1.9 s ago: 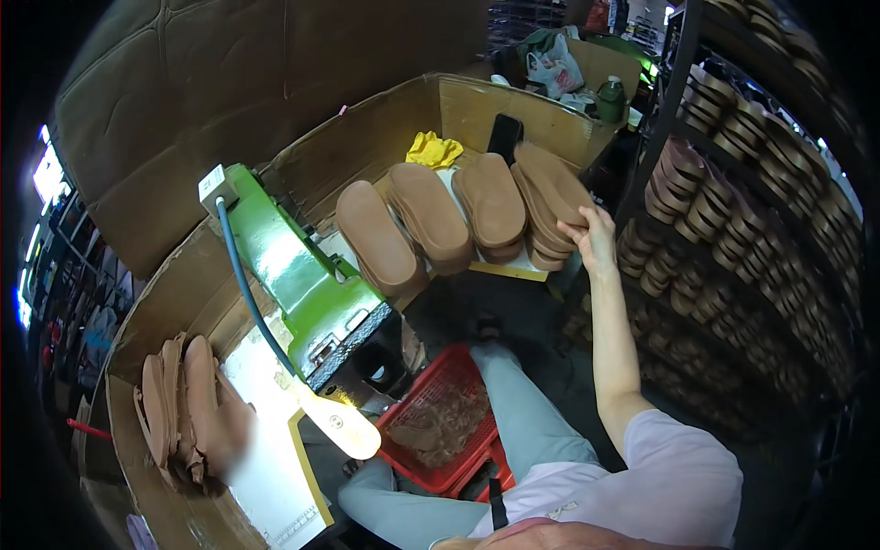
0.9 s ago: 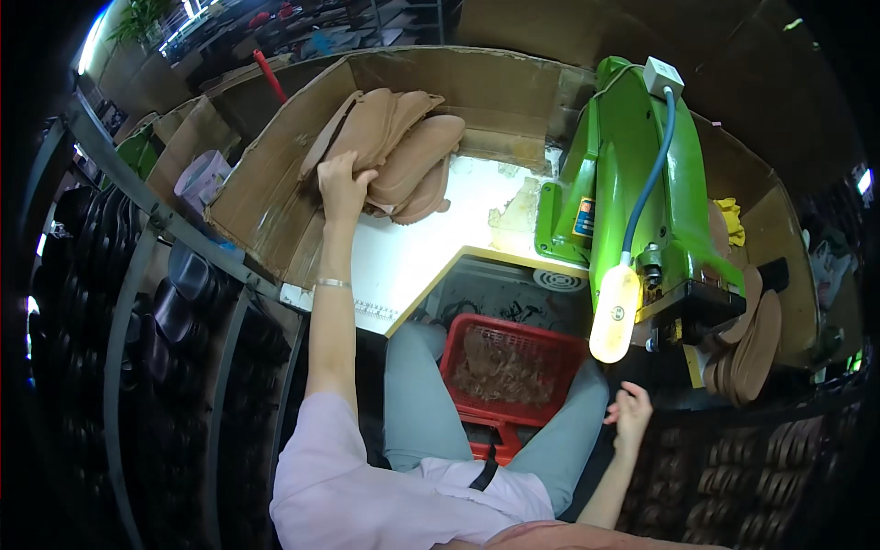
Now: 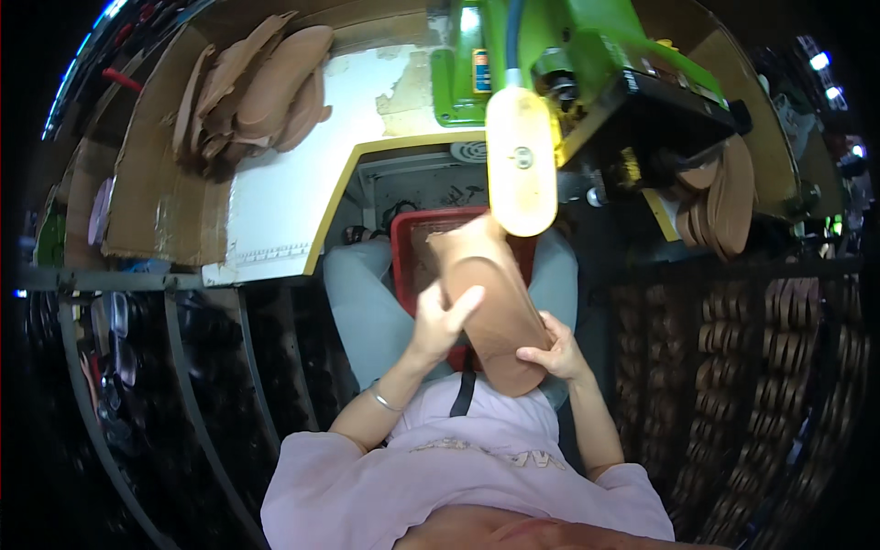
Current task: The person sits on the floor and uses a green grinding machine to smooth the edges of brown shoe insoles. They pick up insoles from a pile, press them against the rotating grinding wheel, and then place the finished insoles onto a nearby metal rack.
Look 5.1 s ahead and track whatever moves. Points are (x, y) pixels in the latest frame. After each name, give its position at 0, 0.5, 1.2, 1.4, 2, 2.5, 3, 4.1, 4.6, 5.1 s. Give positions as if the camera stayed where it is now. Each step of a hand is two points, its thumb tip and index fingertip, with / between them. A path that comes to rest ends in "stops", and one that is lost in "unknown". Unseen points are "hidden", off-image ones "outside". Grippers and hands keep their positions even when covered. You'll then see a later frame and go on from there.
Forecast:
brown shoe insole: (492, 305) (529, 299) (531, 259) (490, 277) (532, 289) (539, 285) (559, 286) (587, 267) (486, 254) (614, 263)
left hand: (481, 297)/(471, 271) (524, 259)/(524, 233) (437, 273)/(425, 242) (406, 308)/(401, 283) (517, 249)/(513, 229) (532, 241)/(525, 226) (520, 267)/(514, 252) (517, 253)/(508, 224) (412, 249)/(403, 234) (562, 238)/(553, 211)
right hand: (519, 353)/(517, 316) (516, 380)/(517, 355) (626, 242)/(631, 225) (587, 242)/(594, 220) (526, 314)/(540, 285) (513, 364)/(518, 335) (598, 355)/(604, 338) (668, 294)/(670, 281) (618, 226)/(624, 207) (672, 295)/(676, 277)

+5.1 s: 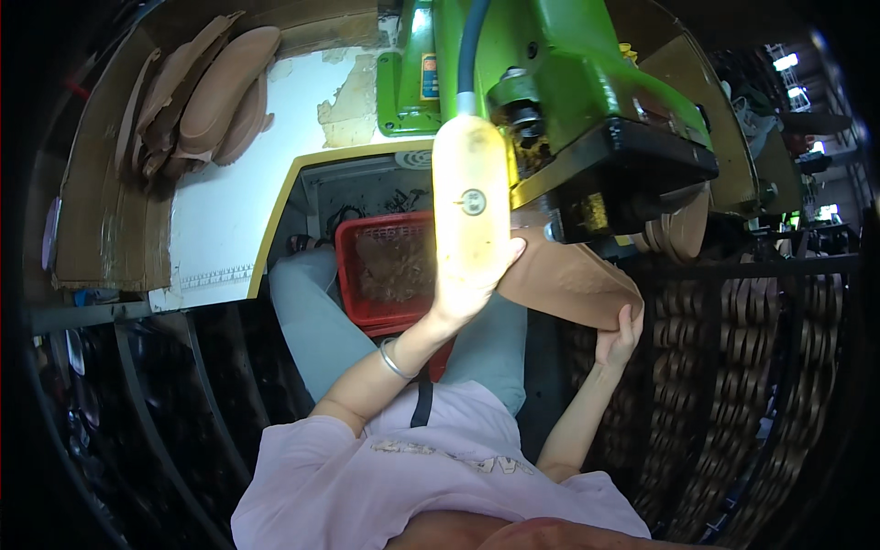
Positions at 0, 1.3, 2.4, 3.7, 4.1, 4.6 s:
brown shoe insole: (567, 279) (563, 265) (405, 311) (411, 300) (443, 321) (452, 300)
left hand: (512, 255)/(502, 227) (469, 252)/(452, 251) (331, 347)/(317, 325) (354, 304)/(332, 291) (427, 335)/(406, 302) (452, 294)/(440, 248)
right hand: (626, 303)/(629, 285) (653, 220)/(658, 199) (473, 263)/(493, 228) (493, 266)/(498, 250) (455, 267)/(489, 245) (512, 261)/(531, 248)

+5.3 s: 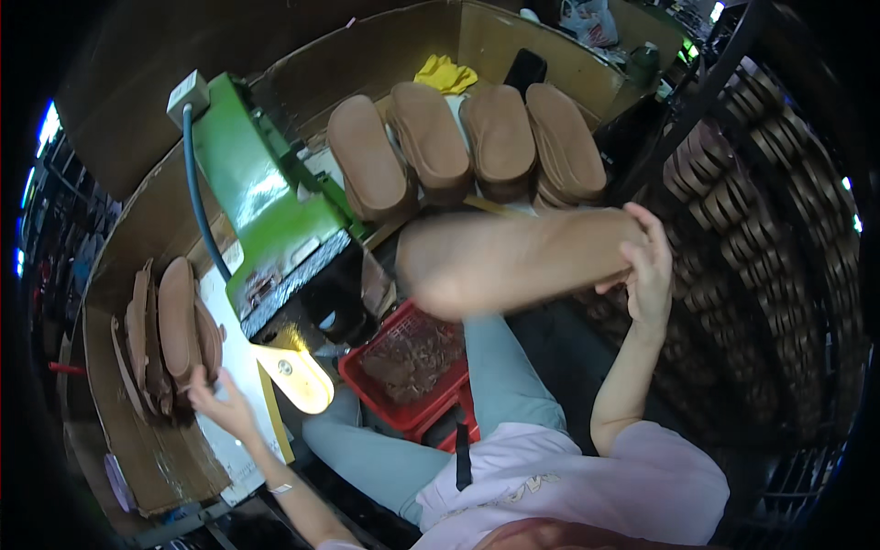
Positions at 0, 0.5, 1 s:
brown shoe insole: (516, 258) (488, 154) (488, 154)
brown shoe insole: (179, 319) (182, 362) (417, 415)
left hand: (222, 372)/(199, 368) (206, 415)/(191, 410) (379, 444)/(328, 408)
right hand: (613, 249)/(613, 213) (493, 229)/(504, 208) (482, 392)/(472, 361)

